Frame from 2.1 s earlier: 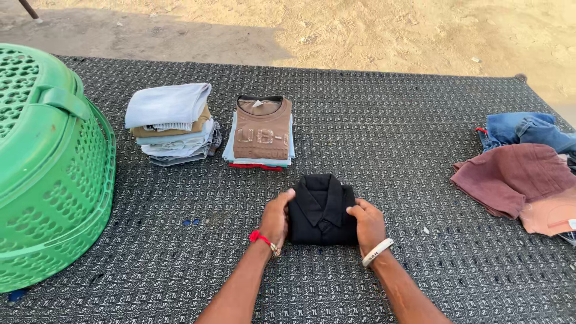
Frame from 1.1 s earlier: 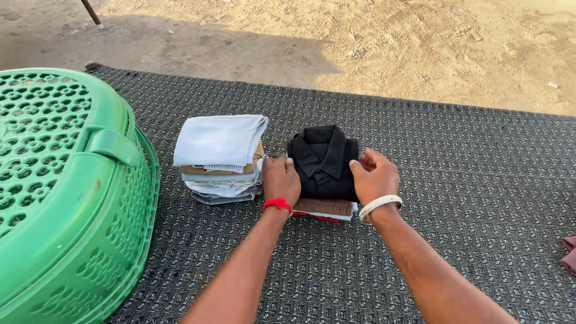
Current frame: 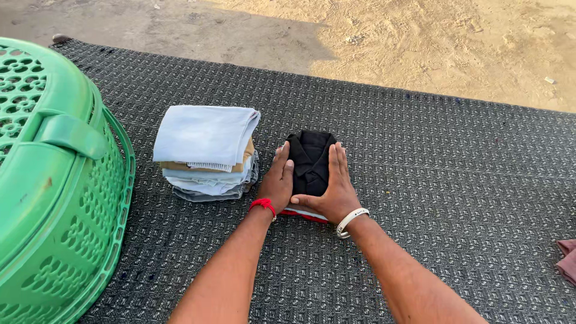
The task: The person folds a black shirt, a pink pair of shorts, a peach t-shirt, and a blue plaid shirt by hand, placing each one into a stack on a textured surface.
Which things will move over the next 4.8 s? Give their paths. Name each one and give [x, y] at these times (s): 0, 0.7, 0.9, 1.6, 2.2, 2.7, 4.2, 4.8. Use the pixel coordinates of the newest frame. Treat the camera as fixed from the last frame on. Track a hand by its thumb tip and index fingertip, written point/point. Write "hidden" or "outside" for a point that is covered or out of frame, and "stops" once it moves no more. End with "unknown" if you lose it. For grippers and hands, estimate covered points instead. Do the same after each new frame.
black collared shirt: [311, 165] [326, 161] stops
dusty pink shorts: [568, 261] [568, 261] [568, 261] outside [433, 284] [459, 286] [458, 259] [446, 253]
left hand: [290, 162]/[287, 142] [292, 198]/[258, 194] [365, 254]/[323, 236] [480, 288]/[458, 269] [443, 277]/[441, 248] [445, 250]/[436, 241] [415, 228]/[415, 230] [433, 294]/[445, 288]
right hand: [294, 202]/[337, 145] [350, 244]/[378, 198] [415, 266]/[422, 239] outside [518, 282]/[499, 289] [518, 283]/[501, 259] [534, 288]/[524, 284] [489, 292]/[465, 276]

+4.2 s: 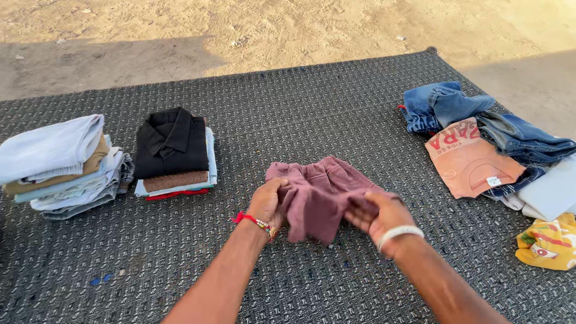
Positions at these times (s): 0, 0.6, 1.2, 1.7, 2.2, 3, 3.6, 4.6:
dusty pink shorts: [324, 193] [302, 191] [299, 189] [299, 199] [297, 198] [298, 199] [304, 205] [309, 216]
left hand: [285, 181]/[286, 182] [286, 222]/[305, 216] [270, 215]/[265, 213] [272, 210]/[271, 207] [271, 217]/[267, 198] [261, 218]/[250, 188] [298, 224]/[287, 196] [280, 192]/[293, 184]
right hand: [369, 194]/[364, 194] [330, 207]/[320, 203] [331, 196]/[325, 192] [341, 192]/[342, 210] [329, 204]/[343, 189] [340, 226]/[354, 200] [314, 238]/[315, 207] [334, 178]/[333, 174]

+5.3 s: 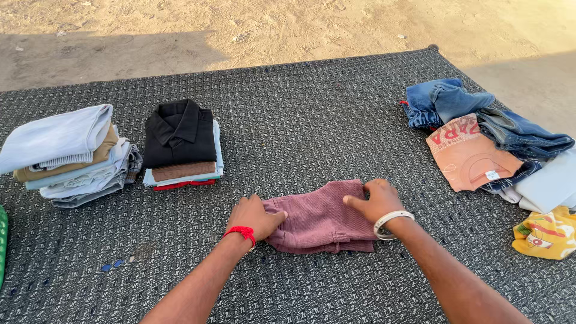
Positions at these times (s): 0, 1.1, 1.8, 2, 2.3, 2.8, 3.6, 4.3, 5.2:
dusty pink shorts: [317, 219] [320, 194] [314, 194] [323, 194] [333, 191] [322, 176] [165, 197] [107, 175] [36, 119]
folded white garment: [55, 137] [55, 137] [55, 137] [55, 137] [55, 137] [55, 137] [55, 137] [66, 125] outside
left hand: [281, 215]/[258, 208] [285, 196]/[277, 186] [275, 189]/[264, 185] [302, 170]/[290, 169] [342, 196]/[332, 192] [322, 190]/[306, 170] [156, 174]/[182, 179] [90, 147]/[92, 134] [0, 96]/outside
right hand: [350, 197]/[368, 178] [324, 196]/[336, 172] [297, 187]/[296, 189] [358, 162]/[344, 160] [376, 178]/[370, 181] [363, 162]/[347, 167] [211, 171]/[207, 174] [159, 162]/[163, 160] [87, 112]/[91, 116]

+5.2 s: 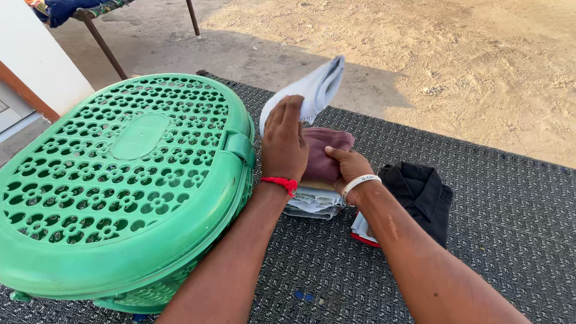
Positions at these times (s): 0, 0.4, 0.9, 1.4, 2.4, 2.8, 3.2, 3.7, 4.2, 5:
dusty pink shorts: [322, 155] [338, 179] [319, 207] stops
folded white garment: [304, 95] [317, 147] [313, 160] [310, 165] stops
left hand: [298, 121]/[300, 97] [326, 177]/[324, 156] [304, 168]/[304, 154] [297, 158]/[290, 145] [382, 230]/[373, 224] outside outside outside [526, 316]/outside outside
right hand: [328, 145]/[325, 145] [359, 149]/[349, 151] [313, 166]/[326, 142] [306, 178]/[338, 154] [400, 289]/[392, 274] outside outside outside outside outside

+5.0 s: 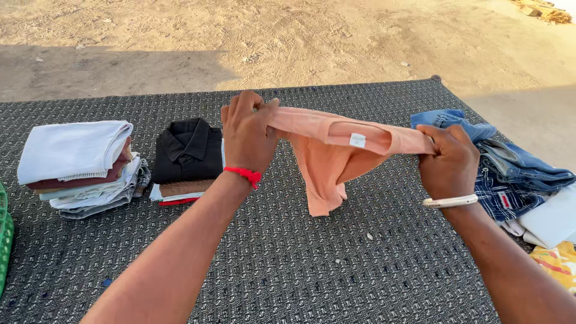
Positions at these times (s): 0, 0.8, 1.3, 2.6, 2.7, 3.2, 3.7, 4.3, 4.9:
peach t-shirt: [337, 153] [353, 131] [339, 206] [338, 184] [335, 186] [332, 191] [332, 210] [324, 192] [326, 193]
left hand: [270, 126]/[277, 104] [269, 92]/[278, 80] [274, 198]/[276, 204] [284, 151]/[261, 154] [284, 179]/[256, 181] [275, 208]/[267, 199] [274, 187]/[255, 183] [281, 171]/[284, 153] [313, 195]/[293, 165]
right hand: [421, 143]/[420, 129] [450, 124]/[444, 106] [427, 181]/[416, 177] [396, 173]/[401, 172] [383, 196]/[406, 185] [396, 223]/[400, 216] [393, 190]/[409, 184] [368, 175]/[375, 152] [350, 209]/[366, 180]

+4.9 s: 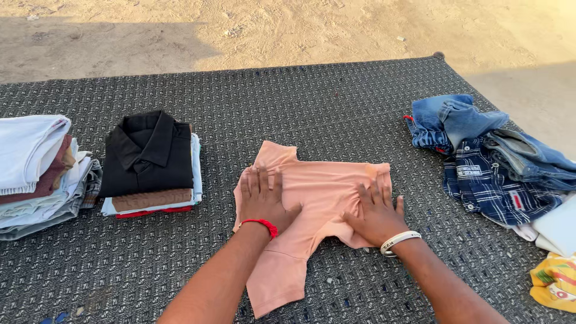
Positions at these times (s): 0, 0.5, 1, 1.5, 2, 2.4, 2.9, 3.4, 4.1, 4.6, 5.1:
peach t-shirt: [315, 205] [307, 202] [308, 202] [308, 200] [312, 206] [309, 209] [311, 209] [308, 209] [307, 220] [317, 222] [315, 222]
left hand: [301, 204]/[277, 168] [304, 251]/[283, 207] [314, 267]/[293, 216] [317, 268]/[302, 221] [305, 268]/[286, 226] [287, 255]/[268, 239] [240, 220]/[231, 212] [248, 229]/[245, 228] [241, 269]/[230, 251] [245, 246]/[223, 247] [259, 147]/[249, 129]
right hand: [344, 217]/[361, 181] [367, 236]/[375, 210] [374, 228]/[392, 206] [374, 231]/[384, 216] [404, 222]/[409, 220] [396, 231]/[403, 218] [394, 226]/[399, 209] [394, 228]/[393, 214] [387, 243]/[397, 220] [410, 226]/[425, 209] [371, 173]/[375, 165]

